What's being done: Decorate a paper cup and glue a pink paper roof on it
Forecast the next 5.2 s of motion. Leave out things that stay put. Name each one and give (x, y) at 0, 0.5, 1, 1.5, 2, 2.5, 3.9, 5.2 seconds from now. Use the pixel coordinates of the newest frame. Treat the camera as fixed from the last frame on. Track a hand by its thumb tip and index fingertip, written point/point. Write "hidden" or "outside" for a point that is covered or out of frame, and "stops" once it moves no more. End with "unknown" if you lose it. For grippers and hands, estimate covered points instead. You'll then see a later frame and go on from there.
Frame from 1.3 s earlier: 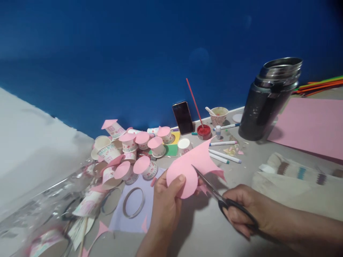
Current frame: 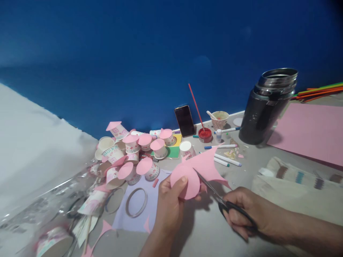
pink paper circle: (185, 181) (186, 181) (186, 181) (185, 182) (187, 184) (186, 185) (187, 189) (185, 195)
jagged pink paper scrap: (207, 166) (208, 167) (209, 166) (209, 169) (210, 171) (208, 174) (209, 183) (206, 193)
left hand: (189, 174)/(195, 175) (190, 173)/(196, 176) (193, 173)/(197, 176) (192, 174)/(197, 175) (193, 177)/(199, 179) (192, 178)/(200, 182) (195, 184)/(202, 193) (194, 195)/(195, 200)
right hand: (221, 219)/(238, 227) (224, 223)/(237, 228) (224, 221)/(238, 229) (225, 224)/(245, 236) (225, 224)/(238, 232) (226, 226)/(240, 232) (230, 228)/(249, 236) (226, 228)/(243, 233)

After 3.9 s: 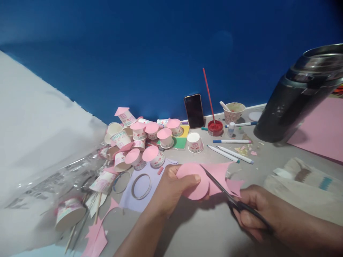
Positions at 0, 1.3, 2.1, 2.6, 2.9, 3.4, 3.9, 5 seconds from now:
pink paper circle: (193, 181) (191, 186) (194, 191) (191, 195) (192, 197) (193, 198) (224, 185) (198, 160)
jagged pink paper scrap: (218, 178) (215, 187) (218, 190) (210, 189) (209, 187) (205, 204) stops
black-handled scissors: (229, 198) (229, 202) (231, 204) (232, 209) (232, 209) (232, 188) (246, 163) (231, 164)
left hand: (203, 177)/(209, 187) (200, 188)/(201, 192) (203, 194)/(207, 202) (200, 202)/(200, 204) (198, 203)/(200, 204) (203, 205)/(205, 211) (215, 176)/(214, 190) (204, 169)/(198, 169)
right hand: (236, 224)/(257, 236) (233, 225)/(250, 231) (241, 225)/(250, 235) (239, 231)/(250, 236) (237, 232)/(249, 236) (230, 208)/(237, 213) (235, 187)/(238, 180) (225, 173)/(231, 186)

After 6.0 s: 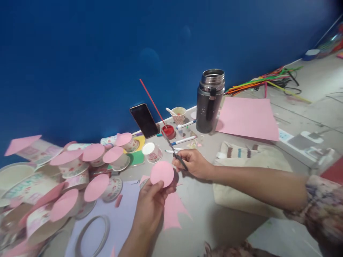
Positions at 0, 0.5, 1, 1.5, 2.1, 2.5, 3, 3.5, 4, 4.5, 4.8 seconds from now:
pink paper circle: (162, 174) (159, 197) (172, 188) (156, 181) (159, 213) (129, 215) (162, 193) (157, 198) (156, 189) (166, 186) (165, 186)
black-handled scissors: (176, 155) (177, 184) (196, 180) (197, 175) (198, 172) (199, 171) (201, 168) stops
thick metal ring: (93, 237) (93, 237) (93, 237) (93, 237) (93, 237) (95, 244) (142, 216) (113, 232) stops
left hand: (168, 179)/(166, 176) (160, 206)/(166, 182) (170, 202)/(171, 187) (157, 188)/(154, 184) (153, 227)/(151, 217) (97, 256)/(72, 244) (143, 233)/(115, 209) (118, 239)/(96, 220) (152, 202)/(155, 199) (162, 187)/(154, 183) (161, 185)/(153, 183)
right hand: (167, 163)/(175, 169) (174, 195)/(184, 196) (196, 184)/(194, 178) (211, 175)/(206, 174) (160, 208)/(167, 201) (130, 215)/(142, 206) (162, 191)/(169, 187) (159, 195)/(165, 194) (163, 197)/(159, 176) (168, 185)/(170, 179) (168, 185)/(168, 177)

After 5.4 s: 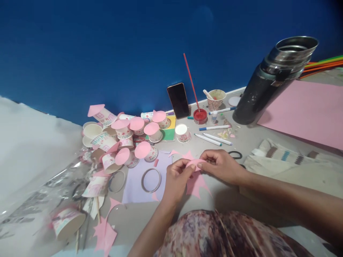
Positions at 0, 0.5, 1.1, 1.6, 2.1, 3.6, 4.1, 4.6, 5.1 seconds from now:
pink paper circle: (195, 164) (196, 165) (196, 167) (198, 162) (197, 165) (193, 163) (195, 166) (186, 159) (178, 152)
black-handled scissors: (232, 156) (232, 156) (232, 156) (232, 156) (232, 156) (232, 156) (232, 156) (224, 161) (224, 157)
left hand: (194, 165)/(194, 170) (194, 165)/(194, 174) (194, 165)/(193, 174) (193, 164)/(192, 174) (199, 172)/(196, 177) (194, 171)/(194, 170) (191, 167)/(189, 171) (181, 162)/(178, 161) (177, 158)/(175, 157)
right hand: (199, 165)/(202, 169) (198, 165)/(202, 169) (198, 166)/(203, 169) (198, 172)/(200, 175) (199, 173)/(203, 175) (205, 161)/(201, 164) (206, 160)/(202, 164) (233, 158)/(232, 159) (226, 165)/(226, 165)

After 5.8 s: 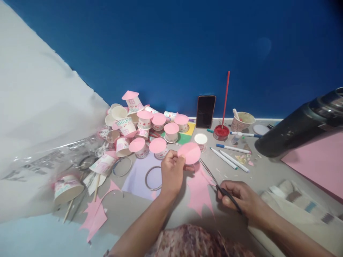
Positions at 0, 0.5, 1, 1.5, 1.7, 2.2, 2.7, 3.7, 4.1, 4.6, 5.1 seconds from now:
pink paper circle: (189, 153) (198, 160) (198, 160) (197, 163) (197, 163) (197, 163) (197, 165) (194, 164) (194, 161) (198, 161) (205, 162)
black-handled scissors: (219, 188) (215, 187) (215, 188) (214, 189) (214, 190) (214, 191) (215, 192) (223, 184) (231, 178) (230, 182) (249, 188)
left hand: (187, 155)/(183, 159) (194, 161)/(190, 165) (195, 161)/(190, 165) (196, 161)/(192, 166) (197, 162)/(193, 166) (197, 163)/(195, 165) (198, 164)/(198, 168) (195, 165)/(192, 169) (201, 167)/(194, 161) (208, 169)/(198, 160) (211, 165)/(205, 158)
right hand: (217, 200)/(223, 204) (212, 201)/(222, 203) (212, 200)/(225, 205) (214, 203)/(222, 207) (214, 203)/(223, 207) (213, 203)/(223, 208) (213, 204)/(226, 208) (225, 193)/(235, 196) (242, 187)/(243, 186) (244, 190)/(246, 190) (214, 165)/(217, 170)

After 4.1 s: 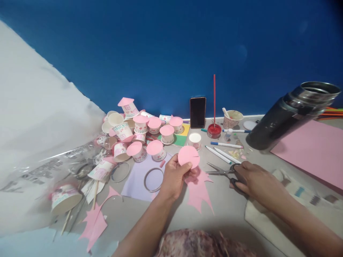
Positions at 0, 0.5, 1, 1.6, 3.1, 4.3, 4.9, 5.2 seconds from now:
pink paper circle: (189, 158) (192, 156) (199, 158) (202, 168) (202, 171) (198, 162) (201, 157) (195, 152)
black-handled scissors: (226, 173) (225, 175) (239, 177) stops
left hand: (196, 162)/(190, 158) (201, 163)/(193, 156) (204, 159)/(199, 154) (199, 160)/(197, 163) (203, 165)/(200, 169) (202, 161)/(194, 160) (206, 157)/(195, 157) (199, 152)/(191, 154)
right hand: (238, 181)/(239, 179) (239, 182)/(241, 182) (207, 159)/(211, 164) (208, 161)/(205, 164) (208, 168)/(207, 169) (205, 162)/(209, 166) (227, 131)/(229, 128) (216, 142)/(219, 139)

